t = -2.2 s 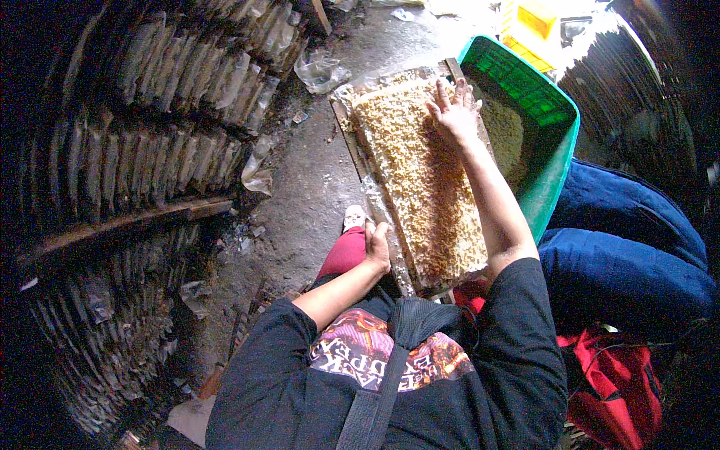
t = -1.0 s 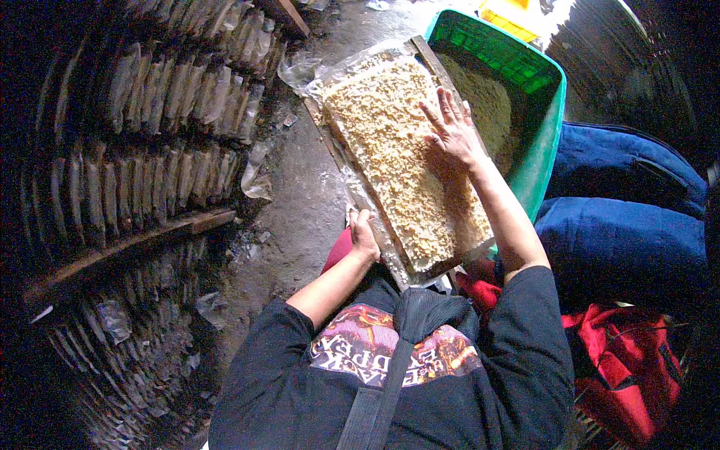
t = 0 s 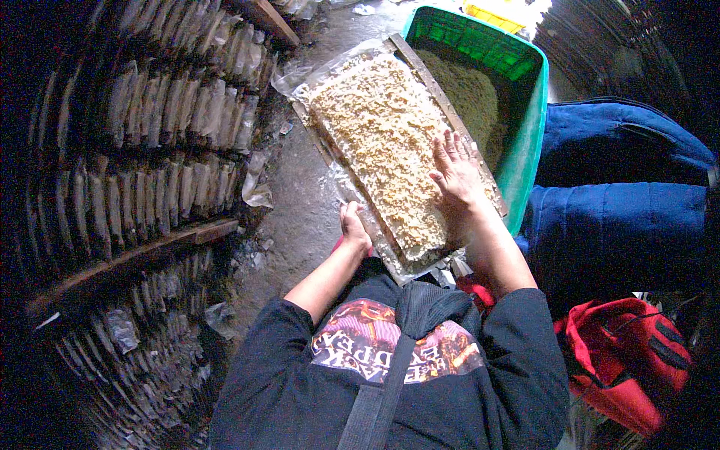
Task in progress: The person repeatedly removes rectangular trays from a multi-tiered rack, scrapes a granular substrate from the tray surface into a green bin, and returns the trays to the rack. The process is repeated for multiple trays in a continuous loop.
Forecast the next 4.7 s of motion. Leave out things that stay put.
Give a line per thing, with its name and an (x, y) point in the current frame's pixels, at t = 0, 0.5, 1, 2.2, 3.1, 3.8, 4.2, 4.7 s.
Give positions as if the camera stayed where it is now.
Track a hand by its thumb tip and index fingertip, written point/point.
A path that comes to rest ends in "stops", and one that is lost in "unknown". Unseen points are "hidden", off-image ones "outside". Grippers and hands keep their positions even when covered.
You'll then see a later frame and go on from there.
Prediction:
wooden tray with plastic liner and granular cake: (389, 154) (395, 155) (401, 157) (356, 128) (381, 140) (381, 147) (383, 154) (395, 155)
left hand: (358, 206)/(359, 206) (355, 199)/(356, 203) (351, 198)/(353, 204) (288, 183)/(292, 167) (281, 184)/(289, 175) (333, 259)/(326, 231) (323, 248)/(321, 223) (326, 242)/(322, 218)
right hand: (427, 172)/(436, 140) (482, 145)/(478, 139) (488, 153)/(476, 152) (452, 80)/(439, 84) (456, 73)/(439, 73) (454, 86)/(447, 66) (457, 61)/(450, 42) (464, 47)/(453, 23)

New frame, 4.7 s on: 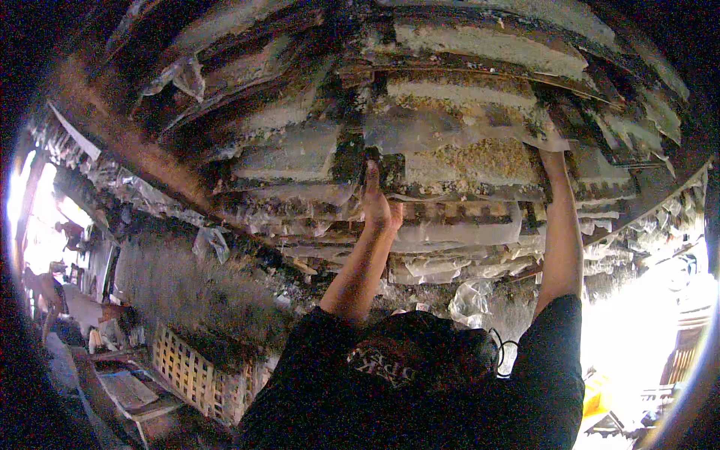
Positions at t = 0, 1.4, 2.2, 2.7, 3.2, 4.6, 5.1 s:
wooden tray with plastic liner and granular cake: (467, 166) (474, 167) (475, 148) (473, 147) (469, 139) (478, 134) (478, 134)
left hand: (371, 167)/(382, 159) (399, 169)/(397, 162) (403, 175)/(391, 161) (402, 183)/(393, 165) (369, 152)/(377, 142) (486, 281)/(494, 281) (549, 187)/(540, 190)
right hand: (550, 127)/(549, 113) (572, 134)/(572, 118) (573, 121)/(571, 108) (576, 122)/(574, 109) (566, 137)/(569, 126) (606, 268)/(599, 263) (632, 167)/(631, 168)

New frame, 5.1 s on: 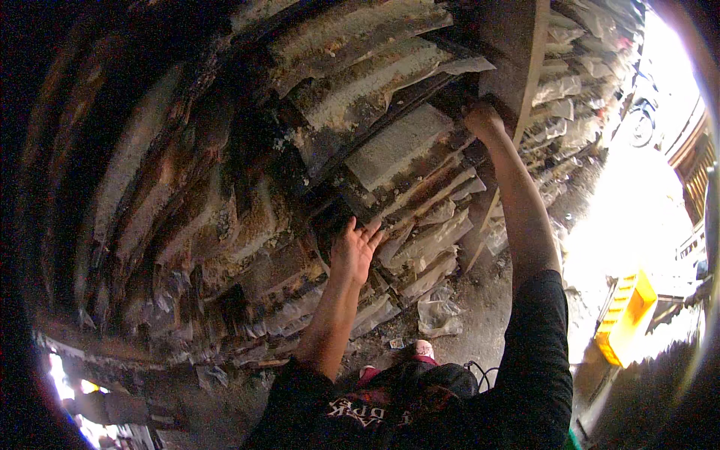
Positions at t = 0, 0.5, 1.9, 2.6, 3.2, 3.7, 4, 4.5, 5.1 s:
slatted tray with plastic liner and white cake: (398, 148) (399, 148) (445, 225) (450, 266) (443, 354) (488, 386) (506, 342) (500, 330) (493, 319)
left hand: (348, 219)/(356, 219) (339, 194)/(339, 199) (405, 328)/(401, 308) (373, 301)/(385, 286) (367, 335)/(378, 318) (439, 332)/(446, 323) (445, 322)/(447, 310) (424, 316)/(430, 308) (417, 319)/(420, 308)
right hand: (468, 108)/(471, 108) (456, 103)/(460, 110) (551, 205)/(556, 206) (581, 255)/(569, 270) (557, 399)/(542, 405) (514, 443)/(507, 442) (532, 416)/(526, 417) (505, 415)/(500, 416) (535, 353)/(545, 356)

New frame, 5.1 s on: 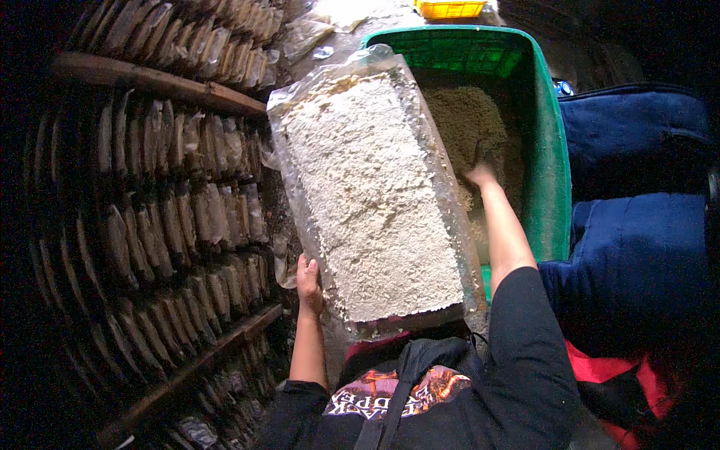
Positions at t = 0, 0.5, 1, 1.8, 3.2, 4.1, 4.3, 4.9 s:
left hand: (313, 261)/(312, 248) (322, 249)/(325, 238) (327, 241)/(328, 233) (331, 242)/(331, 236) (330, 247)/(331, 238) (327, 251)/(330, 240) (322, 252)/(324, 238) (311, 260)/(313, 248)
right hand: (459, 173)/(472, 166) (514, 166)/(516, 162) (419, 236)/(419, 220) (337, 140)/(345, 133) (421, 257)/(426, 244) (360, 305)/(366, 277) (367, 296)/(371, 259) (458, 214)/(474, 204)

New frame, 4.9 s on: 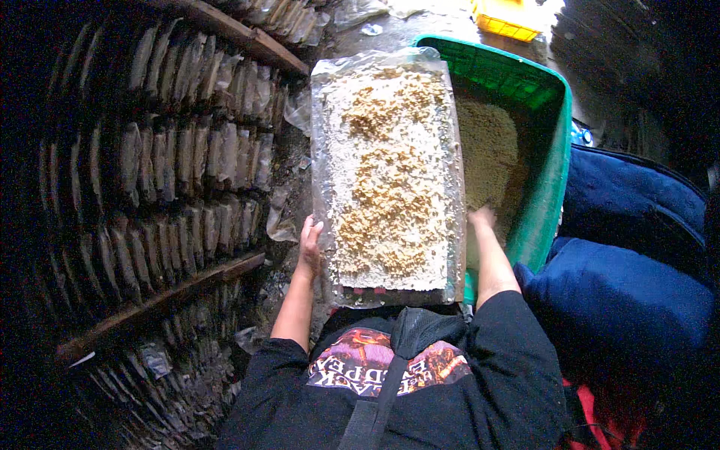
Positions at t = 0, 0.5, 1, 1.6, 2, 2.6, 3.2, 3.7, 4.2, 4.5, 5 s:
left hand: (321, 222)/(325, 211) (329, 221)/(331, 209) (337, 221)/(336, 208) (339, 221)/(337, 209) (335, 222)/(335, 211) (335, 220)/(334, 207) (337, 220)/(337, 207) (334, 223)/(336, 212) (332, 225)/(336, 215) (331, 226)/(335, 217) (327, 222)/(334, 214)
right hand: (467, 210)/(484, 205) (496, 172)/(493, 171) (388, 156)/(392, 153) (395, 82)/(402, 80) (437, 134)/(438, 129) (368, 121)/(385, 120) (342, 200)/(345, 167) (396, 141)/(397, 113) (373, 115)/(369, 88) (384, 102)/(387, 75) (387, 141)/(399, 109)

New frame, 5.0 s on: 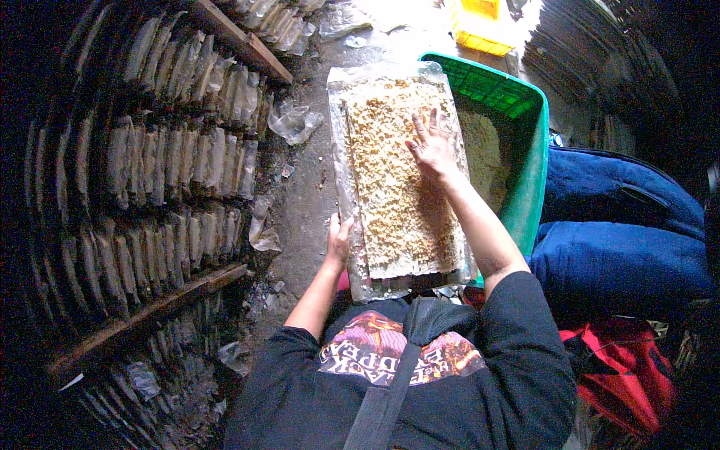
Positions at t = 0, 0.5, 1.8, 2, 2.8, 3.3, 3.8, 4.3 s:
right hand: (403, 145)/(413, 118) (397, 244)/(400, 208) (485, 209)/(481, 205) (452, 229)/(451, 220) (439, 233)/(437, 224) (425, 206)/(429, 186) (410, 213)/(411, 184) (374, 275)/(361, 247)

